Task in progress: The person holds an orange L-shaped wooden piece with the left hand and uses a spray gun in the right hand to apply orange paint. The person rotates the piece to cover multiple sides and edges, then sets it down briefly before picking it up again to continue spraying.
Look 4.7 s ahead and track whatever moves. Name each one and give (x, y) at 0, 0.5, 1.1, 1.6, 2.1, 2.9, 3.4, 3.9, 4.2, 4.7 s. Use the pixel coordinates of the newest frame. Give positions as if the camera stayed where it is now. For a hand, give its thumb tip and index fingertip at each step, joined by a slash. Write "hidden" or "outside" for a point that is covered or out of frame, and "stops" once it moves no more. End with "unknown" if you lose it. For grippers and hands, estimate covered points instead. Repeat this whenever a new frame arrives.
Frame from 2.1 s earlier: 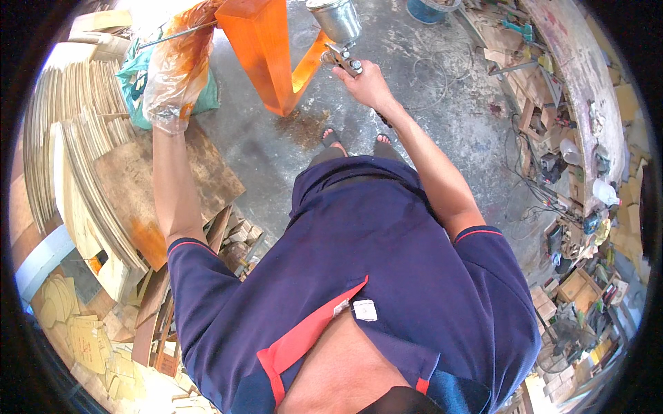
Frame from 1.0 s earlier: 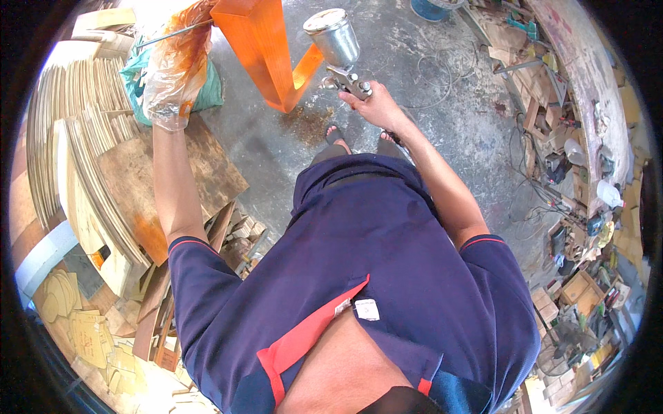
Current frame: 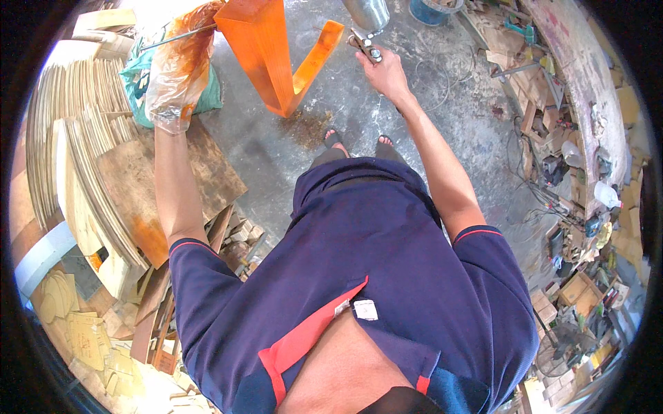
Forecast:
orange L-shaped wooden piece: (265, 60) (267, 61) (273, 63) (264, 62) (252, 69) (253, 69) (262, 61) stops
metal spray gun with cup: (365, 39) (367, 12) (347, 34) (373, 15) (382, 10) (366, 39) (341, 62) (350, 52) (360, 46) (353, 59)
left hand: (204, 40)/(206, 17) (208, 46)/(201, 24) (203, 47)/(194, 28) (195, 45)/(191, 24) (178, 54)/(186, 29) (168, 39)/(183, 18) (172, 29)/(186, 13) (178, 24)/(191, 10) (182, 17)/(194, 5) (178, 13)/(191, 4)
right hand: (358, 55)/(365, 54) (357, 24)/(369, 22) (341, 50)/(352, 51) (358, 32)/(373, 34) (372, 29)/(388, 38) (355, 58)/(369, 63) (336, 83)/(350, 89) (345, 73)/(353, 75) (352, 63)/(360, 63) (347, 80)/(356, 81)

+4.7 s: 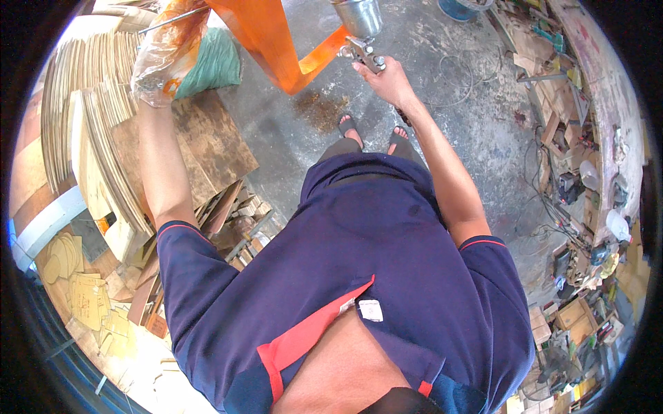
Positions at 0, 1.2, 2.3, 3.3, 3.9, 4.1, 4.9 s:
orange L-shaped wooden piece: (269, 46) (262, 48) (241, 68) stops
metal spray gun with cup: (362, 47) (376, 46) (342, 38) (327, 42) (331, 40) (337, 46) (344, 58)
left hand: (180, 1)/outside (161, 10)/outside (108, 37)/(121, 19) (110, 32)/(122, 14) stops
right hand: (353, 67)/(364, 68) (370, 66)/(378, 69) (329, 57)/(341, 59) (317, 62)/(327, 69) (321, 60)/(327, 58) (327, 64)/(333, 65) (334, 77)/(350, 89)

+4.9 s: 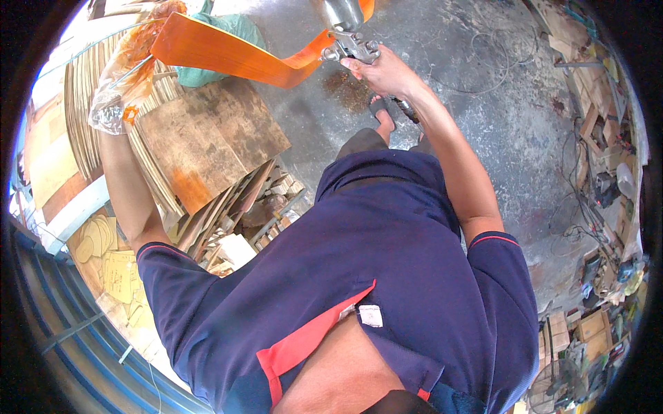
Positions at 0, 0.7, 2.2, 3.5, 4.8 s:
orange L-shaped wooden piece: (243, 60) (245, 61) (263, 53) (269, 47) (265, 44)
metal spray gun with cup: (349, 41) (362, 40) outside outside (376, 75)
left hand: (107, 55)/(114, 33) (113, 56)/(119, 32) (141, 58)/(150, 28) (150, 49)/(155, 24) (155, 44)/(153, 24)
right hand: (339, 62)/(359, 73) (351, 61)/(365, 65) (394, 4)/(397, 16) (400, 10)/(405, 13) (376, 96)/(379, 95)

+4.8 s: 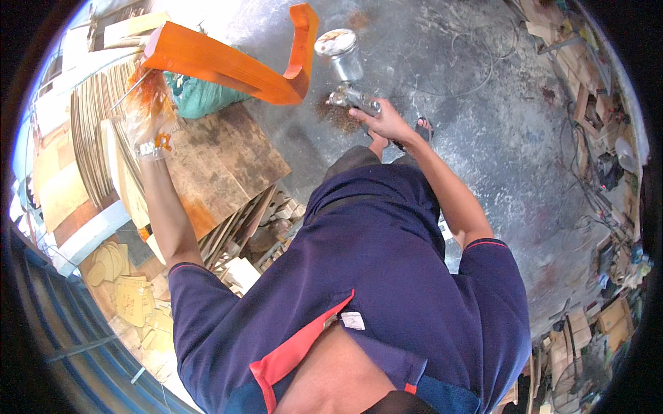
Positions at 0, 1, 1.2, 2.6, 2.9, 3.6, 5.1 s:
metal spray gun with cup: (349, 91) (375, 22) (375, 18) (359, 54) (347, 81) (360, 45) (376, 30)
left hand: (147, 82)/(145, 64) (142, 109)/(138, 85) (156, 100)/(143, 81) (157, 92)/(148, 72) (155, 93)/(146, 72) (154, 96)/(146, 77) (139, 102)/(142, 78)
right hand: (350, 112)/(356, 110) (362, 32)/(369, 44) (363, 31)/(371, 43) (352, 74)/(361, 75) (347, 102)/(354, 103) (351, 63)/(358, 66) (365, 45)/(375, 56)

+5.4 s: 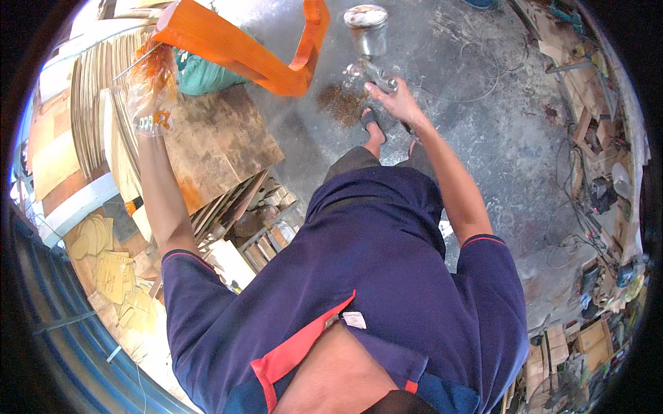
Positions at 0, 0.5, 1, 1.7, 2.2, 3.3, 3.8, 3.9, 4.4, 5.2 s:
metal spray gun with cup: (369, 66) (353, 78) (363, 69) (358, 91) (377, 48) (374, 47) (359, 78) (367, 67) outside (377, 15)
left hand: (152, 67)/(155, 39) (167, 50)/(157, 34) (159, 52)/(152, 31) (150, 56)/(149, 37) (150, 60)/(150, 46) (146, 64)/(149, 54) (147, 65)/(147, 55) (150, 64)/(148, 54) (158, 62)/(150, 51) (151, 69)/(151, 47)
right hand: (364, 86)/(371, 92) (349, 98)/(358, 87) (356, 87)/(363, 92) (363, 105)/(367, 109) (368, 61)/(376, 73) (365, 60)/(373, 65) (361, 100)/(369, 104) (363, 86)/(369, 89) (370, 10)/(374, 17) (368, 28)/(378, 39)

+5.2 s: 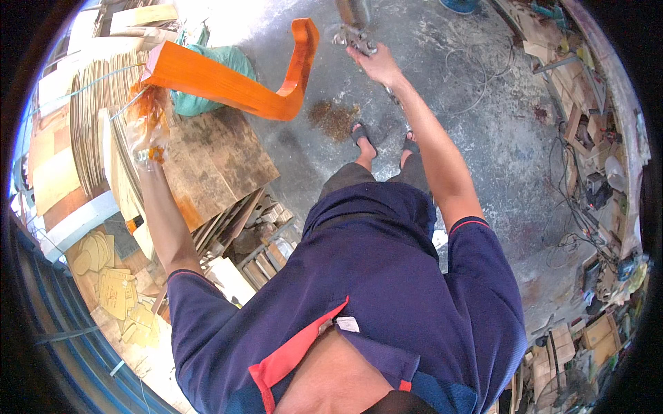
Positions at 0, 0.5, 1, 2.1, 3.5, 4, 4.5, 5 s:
orange L-shaped wooden piece: (240, 92) (241, 93) (241, 91) (224, 72) (239, 59) stops
metal spray gun with cup: (355, 34) (364, 33) (343, 101) (267, 29) (304, 58) (322, 71) (304, 55) outside
left hand: (145, 99)/(144, 76) (146, 98)/(145, 81) (138, 103)/(150, 75) (153, 55)/(166, 43) (168, 56)/(175, 35) (166, 53)/(174, 32) (163, 51)/(173, 34) (160, 49)/(174, 33)
right hand: (347, 49)/(358, 59) (354, 46)/(363, 54) (343, 123)/(350, 126) (275, 64)/(293, 60) (304, 83)/(317, 81) (321, 96)/(330, 90) (305, 81)/(316, 76) (186, 7)/(206, 2)

